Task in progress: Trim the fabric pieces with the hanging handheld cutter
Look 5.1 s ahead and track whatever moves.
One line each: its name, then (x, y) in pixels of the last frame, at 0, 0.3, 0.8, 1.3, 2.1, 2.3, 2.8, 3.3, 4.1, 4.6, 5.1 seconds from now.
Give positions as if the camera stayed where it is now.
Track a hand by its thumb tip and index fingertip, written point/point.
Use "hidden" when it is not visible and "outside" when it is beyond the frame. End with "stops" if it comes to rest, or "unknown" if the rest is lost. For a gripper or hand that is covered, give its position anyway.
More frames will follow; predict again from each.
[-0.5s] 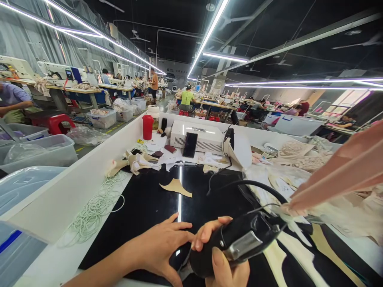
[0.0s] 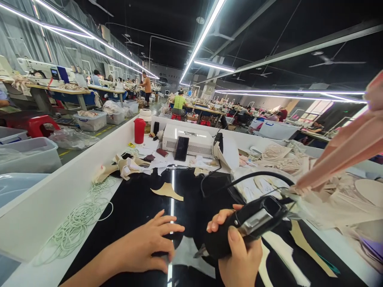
black handheld cutter: (247, 226) (249, 223) (231, 218) (232, 222) (244, 243) (244, 247) (246, 246) (263, 230) (240, 240) stops
gray fabric piece: (189, 255) (179, 247) (181, 257) (181, 258) (180, 263) (180, 265) (184, 260) (193, 258) (188, 257) stops
left hand: (169, 278)/(170, 267) (160, 219)/(165, 225) outside/(190, 242) outside/(191, 241) outside/(194, 248) outside/(194, 250) outside/(192, 244) (182, 281)/(193, 279) (178, 279)/(189, 278) (170, 285)/(189, 277) outside/(190, 279)
right hand: (230, 224)/(235, 211) (230, 220)/(237, 211) (215, 219)/(222, 208) (216, 219)/(223, 209) (228, 244)/(229, 225) (227, 249)/(230, 229) (228, 247)/(231, 228) (240, 224)/(247, 217) (223, 236)/(226, 223) (222, 242)/(226, 224) (223, 242)/(227, 225)

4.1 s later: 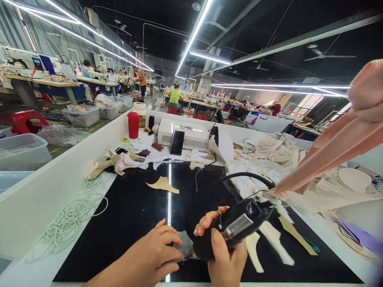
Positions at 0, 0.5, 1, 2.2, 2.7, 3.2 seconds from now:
black handheld cutter: (232, 228) (231, 230) (232, 230) (222, 236) (251, 226) (246, 228)
left hand: (174, 267)/(184, 265) (166, 272)/(184, 264) (165, 281)/(185, 266) (167, 283)/(183, 267) outside/(198, 262) (177, 283)/(196, 265)
right hand: (216, 225)/(219, 213) (214, 230)/(219, 214) (215, 230)/(220, 214) (208, 234)/(213, 218) (231, 222)/(239, 212) (230, 223)/(236, 214)

